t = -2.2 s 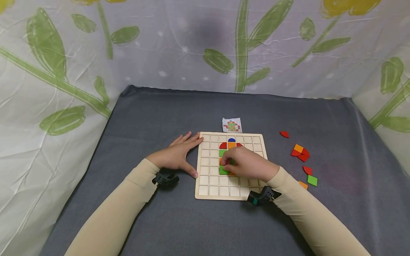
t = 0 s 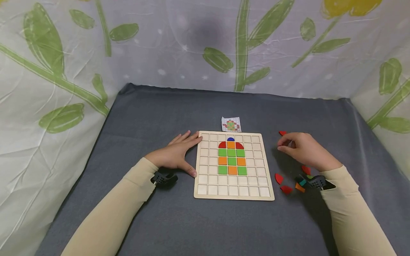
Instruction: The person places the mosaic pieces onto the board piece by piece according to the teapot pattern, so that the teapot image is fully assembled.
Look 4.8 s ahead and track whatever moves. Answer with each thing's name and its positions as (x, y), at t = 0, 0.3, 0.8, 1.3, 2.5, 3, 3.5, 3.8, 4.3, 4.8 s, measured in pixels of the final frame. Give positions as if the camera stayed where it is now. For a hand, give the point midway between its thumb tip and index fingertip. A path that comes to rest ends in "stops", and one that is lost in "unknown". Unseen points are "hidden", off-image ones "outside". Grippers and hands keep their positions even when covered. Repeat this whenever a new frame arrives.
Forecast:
orange square tile: (297, 148) (297, 148) (297, 148) (294, 146) (249, 168) (243, 178) (243, 180) stops
right hand: (272, 148) (287, 144) (289, 147) (287, 146) (245, 167) (239, 176) (238, 179) (239, 179) (259, 164) (279, 169)

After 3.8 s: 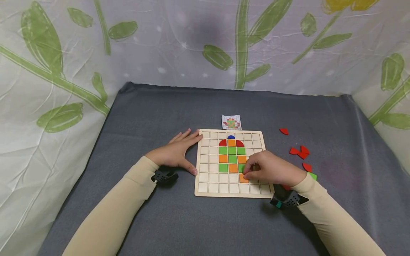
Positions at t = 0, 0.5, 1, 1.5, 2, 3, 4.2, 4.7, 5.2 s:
green square tile: (313, 176) (313, 176) (313, 176) (313, 176) (310, 177) (275, 166) (234, 177) stops
right hand: (239, 177) (260, 162) (280, 167) (299, 175) (303, 177) (270, 165) (229, 174) (229, 176) (238, 174)

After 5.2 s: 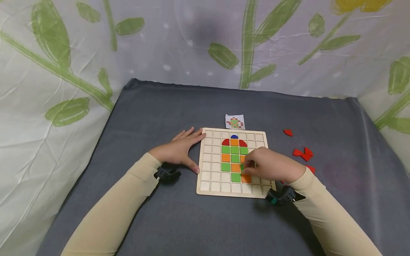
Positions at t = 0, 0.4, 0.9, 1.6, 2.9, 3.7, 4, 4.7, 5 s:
orange square tile: (301, 185) (301, 185) (301, 185) (300, 185) (252, 172) (226, 176) stops
right hand: (240, 173) (253, 168) (272, 173) (292, 186) (245, 169) (219, 172) (219, 173) (242, 154) (266, 137)

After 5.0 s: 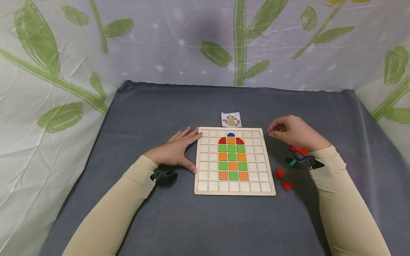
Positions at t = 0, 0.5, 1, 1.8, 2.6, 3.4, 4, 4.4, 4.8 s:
red quarter-circle tile: (285, 128) (284, 128) (283, 127) (260, 138) (251, 148) stops
right hand: (263, 134) (278, 128) (279, 128) (256, 140) (248, 148) (245, 150) (261, 159) (270, 173) (271, 174)

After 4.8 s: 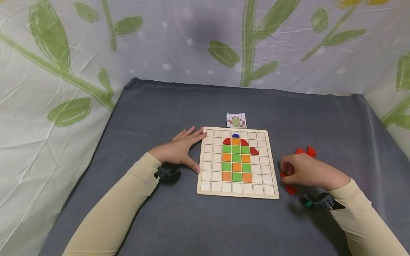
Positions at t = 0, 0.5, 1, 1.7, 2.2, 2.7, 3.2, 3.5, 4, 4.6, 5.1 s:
red quarter-circle tile: (283, 175) (277, 161) (267, 159) stops
red quarter-circle tile: (291, 190) (291, 190) (291, 190) (291, 190) (291, 190) (289, 188) (279, 172) (270, 168) (266, 170) stops
right hand: (275, 177) (270, 162) (260, 159) (257, 161) (275, 177) (280, 191) (270, 175) (265, 173) stops

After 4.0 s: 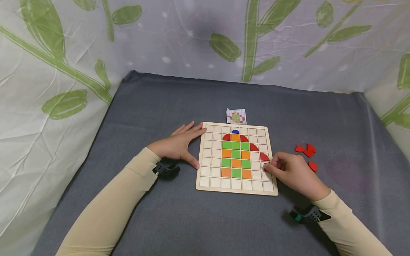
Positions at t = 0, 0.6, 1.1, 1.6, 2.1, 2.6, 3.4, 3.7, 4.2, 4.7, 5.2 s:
red quarter-circle tile: (300, 149) (300, 149) (300, 149) (300, 149) (299, 149) (299, 149) (280, 157) (265, 168) (257, 175) stops
right hand: (262, 168) (262, 171) (261, 171) (258, 169) (274, 156) (291, 150) (273, 159) (259, 170) (251, 178) stops

